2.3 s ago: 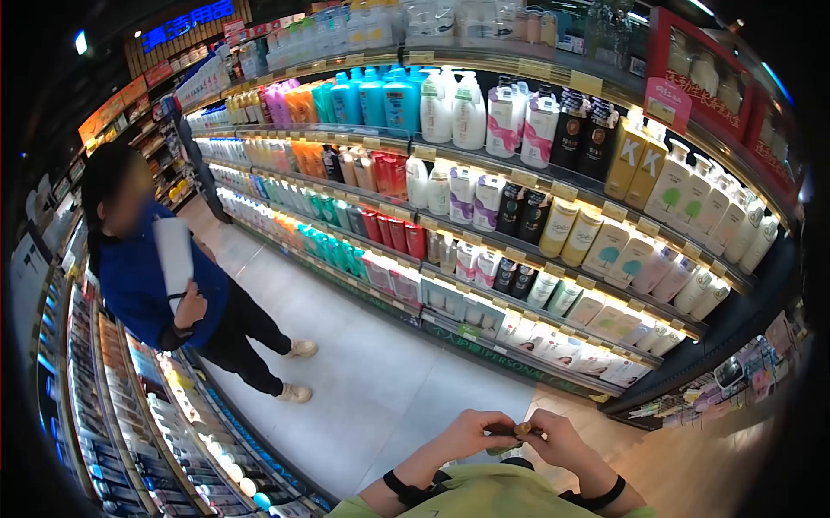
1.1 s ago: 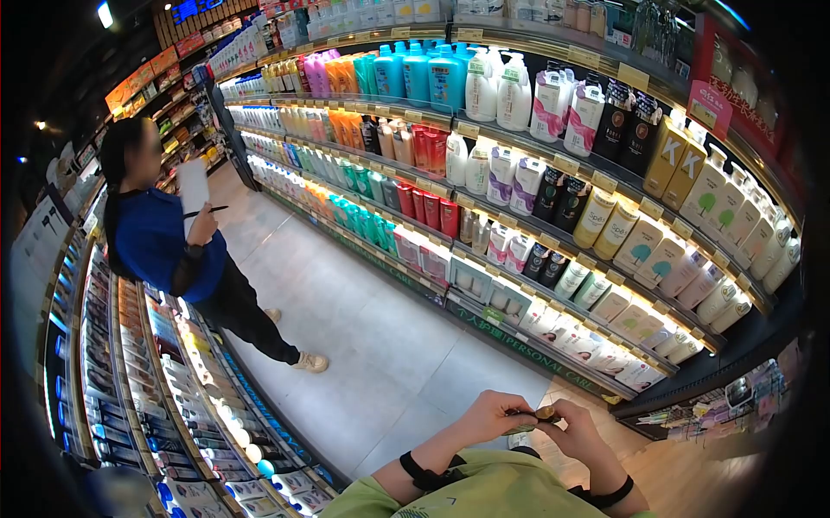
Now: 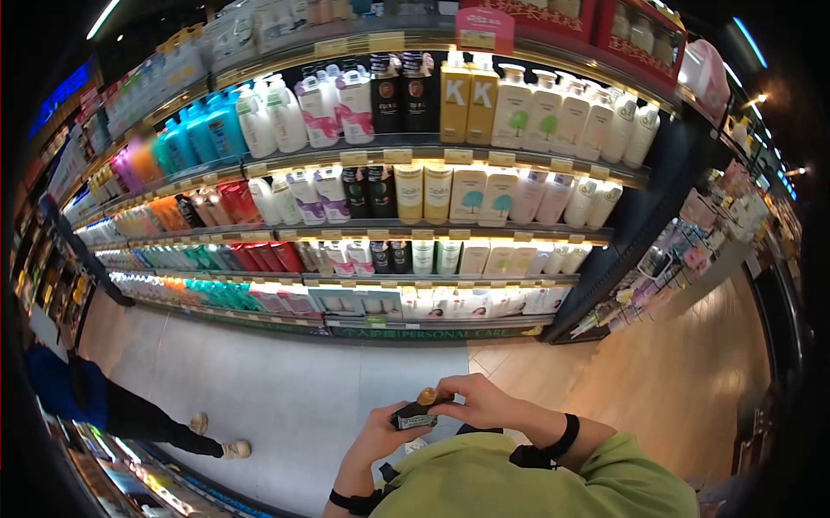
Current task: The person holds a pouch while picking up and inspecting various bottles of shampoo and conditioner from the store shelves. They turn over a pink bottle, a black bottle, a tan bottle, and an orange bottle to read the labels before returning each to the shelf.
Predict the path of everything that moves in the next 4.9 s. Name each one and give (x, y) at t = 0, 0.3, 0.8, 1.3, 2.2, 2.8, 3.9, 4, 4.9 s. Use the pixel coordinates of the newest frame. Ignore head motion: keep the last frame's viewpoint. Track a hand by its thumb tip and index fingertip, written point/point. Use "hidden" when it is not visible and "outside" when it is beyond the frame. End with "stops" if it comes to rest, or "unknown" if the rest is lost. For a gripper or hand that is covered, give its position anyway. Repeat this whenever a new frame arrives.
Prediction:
black Heinz spouted pouch: (414, 414) (415, 413) (410, 410) (390, 382) (354, 343) (286, 334) (317, 332) (318, 331) (317, 319)
tan KONO pump bottle: (454, 101) (454, 101) (454, 101) (454, 101) (454, 101) (454, 101) (454, 101) (451, 91) (478, 112)
left hand: (429, 430)/(426, 413) (429, 428)/(425, 412) (424, 424)/(419, 408) (405, 393)/(397, 380) (371, 349)/(363, 342) (300, 345)/(297, 329) (329, 343)/(326, 329) (331, 343)/(326, 329) (330, 331)/(325, 311)
right hand: (433, 413)/(439, 402) (434, 411)/(438, 399) (428, 407)/(433, 397) (464, 249)/(469, 235) (409, 184)/(423, 166) (409, 198)/(422, 176) (446, 87)/(465, 77) (444, 79)/(467, 72) (462, 94)/(494, 79)

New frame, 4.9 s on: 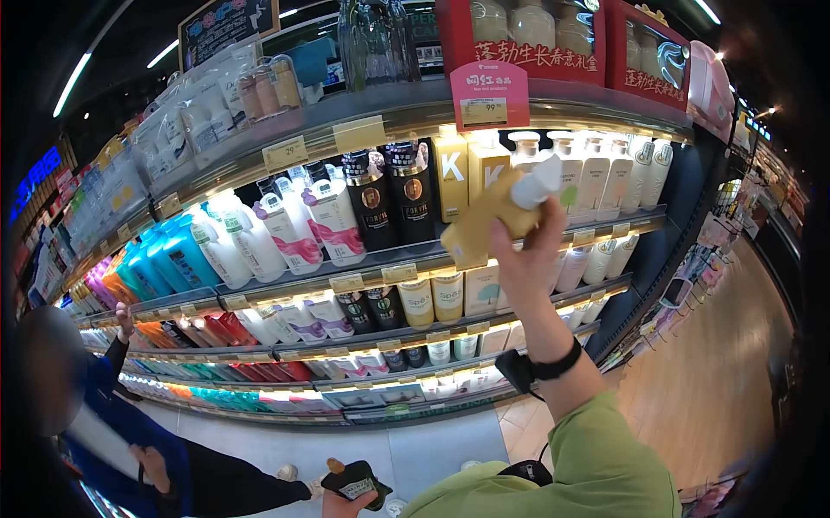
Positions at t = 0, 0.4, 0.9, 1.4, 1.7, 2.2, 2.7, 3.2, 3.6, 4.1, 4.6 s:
black Heinz spouted pouch: (355, 484) (414, 439) (478, 433) (481, 433) (444, 428) (415, 408) (399, 415) (391, 420) (396, 422) (401, 427) (422, 427)
tan KONO pump bottle: (497, 218) (517, 335) (533, 342) (522, 345) (495, 361) (481, 186) (461, 180) (447, 172) (449, 188) stops
left hand: (373, 494)/(361, 474) (434, 464)/(445, 413) (499, 453)/(495, 400) (505, 451)/(496, 403) (455, 438)/(465, 408) (433, 414)/(430, 386) (417, 422)/(416, 396) (407, 426)/(405, 402) (411, 429)/(409, 406) (414, 432)/(410, 411) (431, 428)/(423, 412)
right hand: (490, 222)/(532, 191) (550, 264)/(495, 266) (571, 271)/(523, 276) (560, 275)/(510, 272) (525, 343)/(488, 300) (464, 202)/(516, 181) (446, 193)/(487, 179) (439, 176)/(474, 158) (447, 185)/(473, 168) (496, 255)/(500, 238) (530, 279)/(545, 257)

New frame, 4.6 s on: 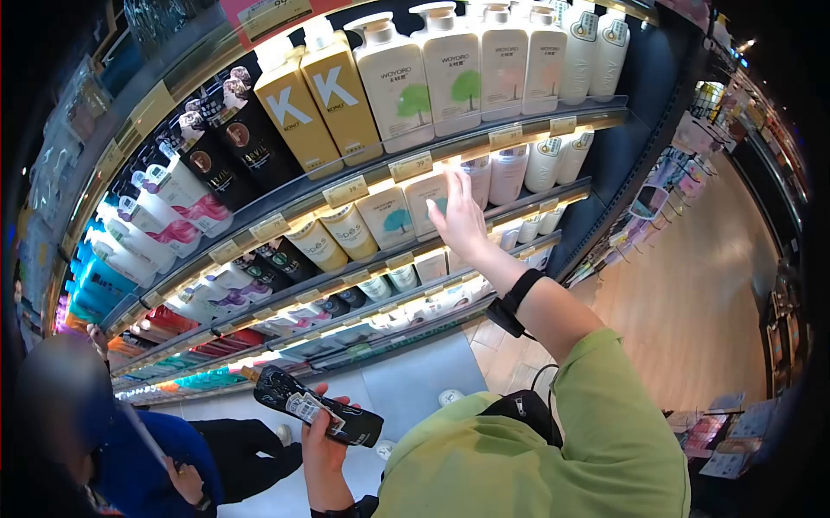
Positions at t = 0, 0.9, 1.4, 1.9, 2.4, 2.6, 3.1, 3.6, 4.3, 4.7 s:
black Heinz spouted pouch: (315, 408) (327, 423) (327, 417) (331, 416) (330, 419) (326, 417) (323, 416) (334, 397) (418, 389) (414, 396)
pale pink pump bottle: (476, 180) (476, 180) (479, 180) (477, 178) (467, 186) (467, 185) (473, 182) (497, 204) (508, 312) (495, 307)
left hand: (319, 412)/(320, 387) (330, 423)/(326, 403) (338, 417)/(334, 397) (338, 416)/(335, 397) (334, 420)/(327, 401) (330, 418)/(326, 399) (334, 419)/(332, 398) (345, 401)/(345, 383) (414, 408)/(445, 350) (401, 420)/(444, 347)
right hand: (431, 203)/(448, 171) (416, 223)/(419, 188) (455, 156)/(475, 158) (460, 158)/(469, 167) (456, 159)/(473, 155) (461, 159)/(477, 151) (471, 176)/(481, 166) (513, 183)/(513, 171) (568, 203)/(546, 212) (498, 240)/(483, 251)

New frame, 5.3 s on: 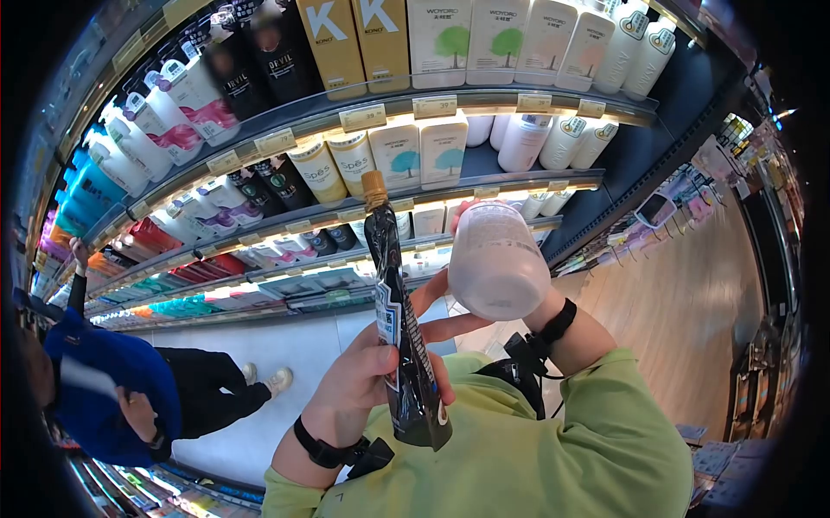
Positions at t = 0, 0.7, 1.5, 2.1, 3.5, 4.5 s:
pale pink pump bottle: (497, 260) (498, 260) (512, 269) (504, 272) (490, 142) (491, 143)
right hand: (502, 205)/(486, 211) (508, 212)/(467, 209) (518, 225)/(478, 216) (524, 208)/(504, 213) (489, 133)/(513, 118) (511, 128)/(535, 126)

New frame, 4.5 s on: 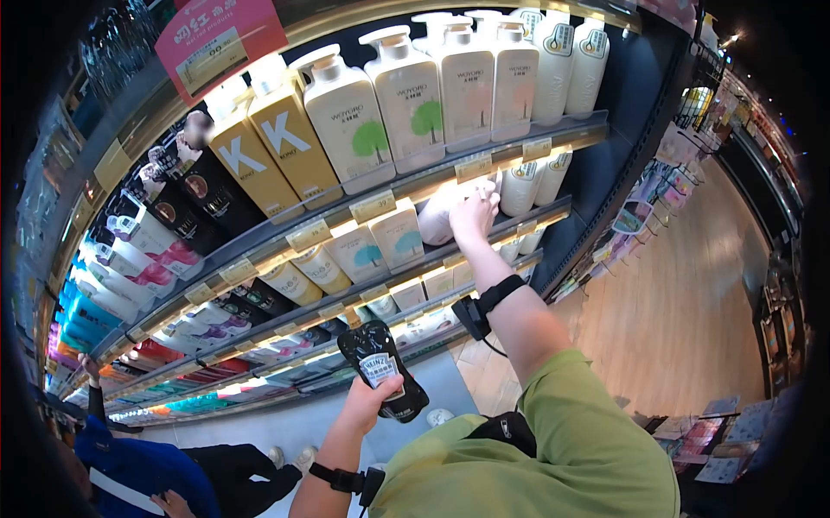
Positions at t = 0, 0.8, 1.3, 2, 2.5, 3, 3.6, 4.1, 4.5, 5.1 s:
black Heinz spouted pouch: (381, 372) (365, 380) (377, 374) (371, 383) (367, 397) (377, 406) (380, 410) (389, 430) (421, 503) outside
left hand: (400, 380)/(397, 370) (382, 388)/(380, 375) (393, 383)/(392, 371) (388, 391)/(386, 377) (384, 401)/(378, 389) (392, 409)/(386, 399) (397, 416)/(392, 403) (404, 437)/(399, 425) (441, 510)/(435, 498) outside
right hand: (459, 196)/(484, 185) (416, 207)/(432, 206) (415, 198)/(432, 197) (464, 179)/(499, 164) (457, 184)/(465, 173) (508, 178)/(546, 164) (506, 172)/(538, 155) (510, 238)/(527, 216) (430, 516)/(416, 490) outside

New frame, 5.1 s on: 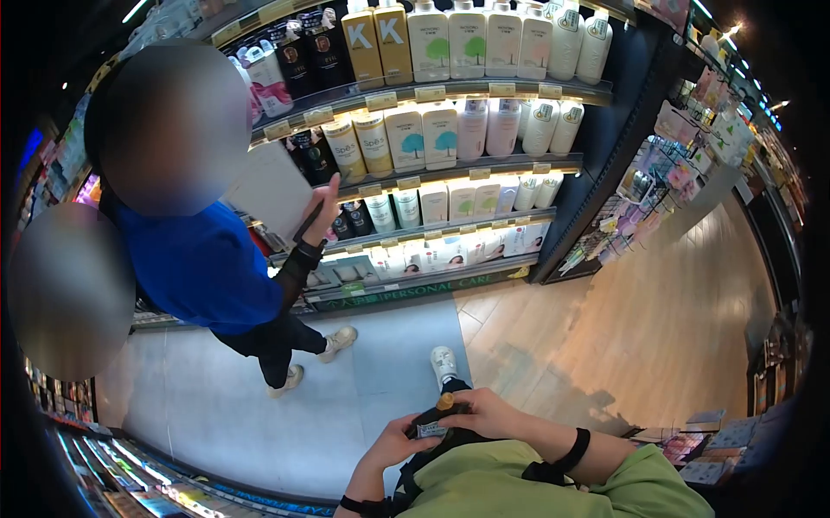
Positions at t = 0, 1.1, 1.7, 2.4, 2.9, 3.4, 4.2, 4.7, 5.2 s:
black Heinz spouted pouch: (434, 425) (507, 413) (491, 422) (342, 449) (269, 457) (237, 442) (170, 374) (138, 368) (116, 370)
left hand: (439, 442)/(438, 422) (497, 421)/(494, 421) (484, 429)/(481, 425) (341, 450)/(346, 441) (273, 457)/(277, 450) (243, 443)/(247, 435) (174, 372)/(175, 365) (142, 368)/(144, 363) (119, 371)/(119, 365)
right hand: (443, 423)/(442, 413) (511, 391)/(512, 394) (494, 400)/(500, 406) (332, 439)/(344, 437) (251, 451)/(265, 446) (221, 433)/(231, 428) (162, 365)/(167, 362) (131, 359)/(134, 358) (111, 364)/(114, 365)

